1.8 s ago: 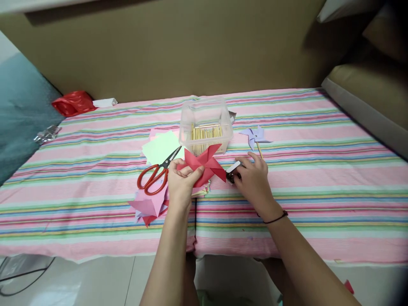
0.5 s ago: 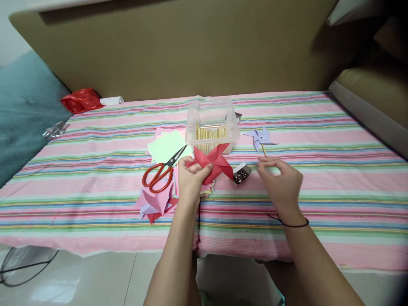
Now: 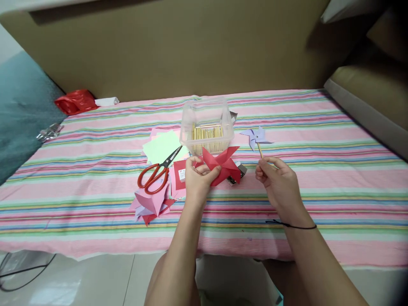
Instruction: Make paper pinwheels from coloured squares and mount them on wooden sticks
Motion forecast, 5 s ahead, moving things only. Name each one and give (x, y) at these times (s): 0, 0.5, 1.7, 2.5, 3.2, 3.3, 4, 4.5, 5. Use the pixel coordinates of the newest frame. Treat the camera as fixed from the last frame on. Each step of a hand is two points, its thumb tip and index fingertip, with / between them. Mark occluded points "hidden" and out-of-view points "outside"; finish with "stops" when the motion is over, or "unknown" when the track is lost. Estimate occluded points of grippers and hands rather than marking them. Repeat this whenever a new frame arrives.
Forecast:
red paper pinwheel: (221, 167) (227, 168) (229, 168) (230, 168) (231, 169) (233, 169) (234, 171) stops
left hand: (221, 166)/(200, 163) (229, 169)/(207, 163) (234, 172)/(212, 162) (234, 172)/(213, 163) (235, 171)/(212, 162) (235, 172)/(213, 162) stops
right hand: (260, 160)/(262, 161) (236, 174)/(236, 175) (237, 173)/(236, 175) (236, 172)/(237, 172) (238, 170)/(241, 172) (239, 170)/(246, 163) (238, 173)/(251, 151) (238, 172)/(252, 151) (238, 173)/(250, 154)

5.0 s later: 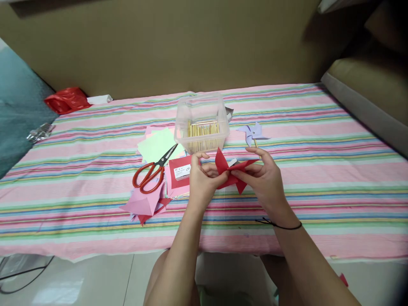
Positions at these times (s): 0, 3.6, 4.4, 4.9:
red paper pinwheel: (230, 171) (195, 166) (192, 175) (187, 175)
left hand: (232, 172)/(208, 160) (196, 165)/(185, 156) (186, 176)/(185, 163) (182, 176)/(182, 162)
right hand: (233, 170)/(246, 150) (228, 164)/(229, 165) (203, 137)/(208, 136) (195, 131)/(200, 132)

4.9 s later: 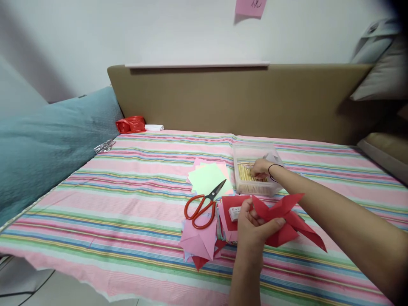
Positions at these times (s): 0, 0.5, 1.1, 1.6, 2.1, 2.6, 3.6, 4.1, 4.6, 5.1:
red paper pinwheel: (284, 219) (285, 212) (327, 225) (334, 236) (320, 228) (338, 233) (331, 238) (330, 238) (330, 237) (329, 234)
wooden stick: hidden (322, 183) (340, 225) (357, 237) (392, 239) (365, 240) (351, 243) (354, 243) (350, 243) (349, 243)
left hand: (290, 221)/(265, 202) (291, 212)/(272, 198) (338, 225)/(314, 214) (345, 235)/(307, 209) (326, 223)/(300, 207) (345, 232)/(313, 214) (340, 230)/(300, 209) (336, 228)/(301, 209) (338, 230)/(300, 210) (344, 233)/(301, 205)
right hand: (244, 167)/(247, 169) (326, 193)/(314, 199) (351, 227)/(332, 234) (362, 236)/(352, 250) (393, 234)/(374, 220) (366, 240)/(357, 239) (364, 246)/(354, 255) (366, 246)/(359, 257) (358, 249)/(345, 246) (358, 247)/(343, 245)

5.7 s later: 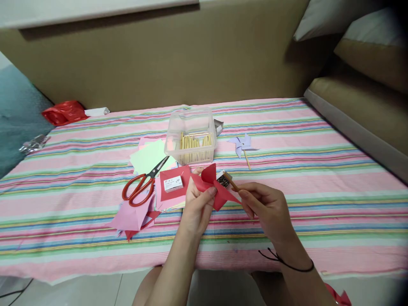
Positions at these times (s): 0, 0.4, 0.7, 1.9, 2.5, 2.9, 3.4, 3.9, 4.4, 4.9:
red paper pinwheel: (215, 187) (212, 186) (211, 184) (209, 201) (208, 200) stops
wooden stick: (239, 191) (237, 191) (239, 189) (227, 198) (227, 199) (227, 197) (228, 196) (227, 194) (229, 195) (229, 198)
left hand: (216, 187)/(207, 176) (215, 186)/(205, 172) (214, 182)/(207, 173) (208, 196)/(191, 172) (208, 196)/(193, 175) (209, 196)/(193, 175) (209, 193)/(191, 171) (210, 194)/(192, 172) (207, 193)/(189, 167) (209, 195)/(190, 168)
right hand: (239, 191)/(233, 192) (237, 188)/(232, 192) (236, 184)/(235, 183) (232, 205)/(224, 201) (232, 207)/(225, 202) (232, 205)/(226, 198) (233, 204)/(226, 198) (231, 201)/(221, 198) (235, 202)/(227, 197) (233, 203)/(224, 194)

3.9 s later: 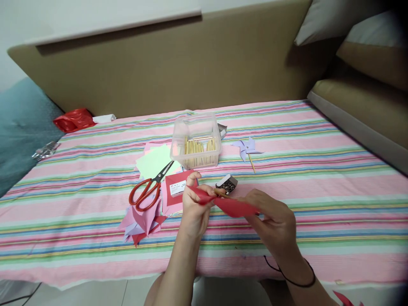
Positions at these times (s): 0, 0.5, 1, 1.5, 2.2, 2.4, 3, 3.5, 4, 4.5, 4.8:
red paper pinwheel: (217, 201) (216, 200) (216, 202) (215, 201) (217, 198) (216, 198) (220, 191) (223, 193) (217, 199) (213, 205) (212, 203)
wooden stick: (235, 199) (237, 199) (238, 202) (236, 203) (222, 193) (220, 192) hidden hidden (235, 197) (229, 202) (228, 200)
left hand: (219, 198)/(199, 176) (215, 198)/(196, 171) (217, 199)/(197, 173) (215, 197)/(196, 174) (213, 195)/(197, 175) (213, 198)/(196, 175) (219, 195)/(212, 177) (220, 193)/(206, 187) (212, 195)/(199, 177) (213, 198)/(194, 172) (214, 198)/(195, 174)

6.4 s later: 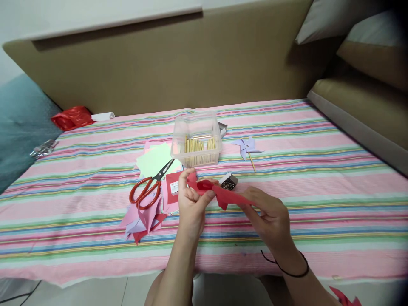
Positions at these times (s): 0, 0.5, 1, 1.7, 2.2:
red paper pinwheel: (217, 192) (214, 189) (211, 188) (205, 180) (199, 181)
wooden stick: (221, 187) (231, 198) (227, 200) (224, 193) (218, 201)
left hand: (215, 189)/(193, 171) (212, 188)/(188, 175) (210, 188)/(187, 174) (205, 179)/(183, 174) (201, 178)/(177, 179)
right hand: (239, 203)/(230, 201) (233, 201)/(226, 200) (227, 202)/(220, 201) (226, 194)/(219, 197) (217, 206)/(217, 207)

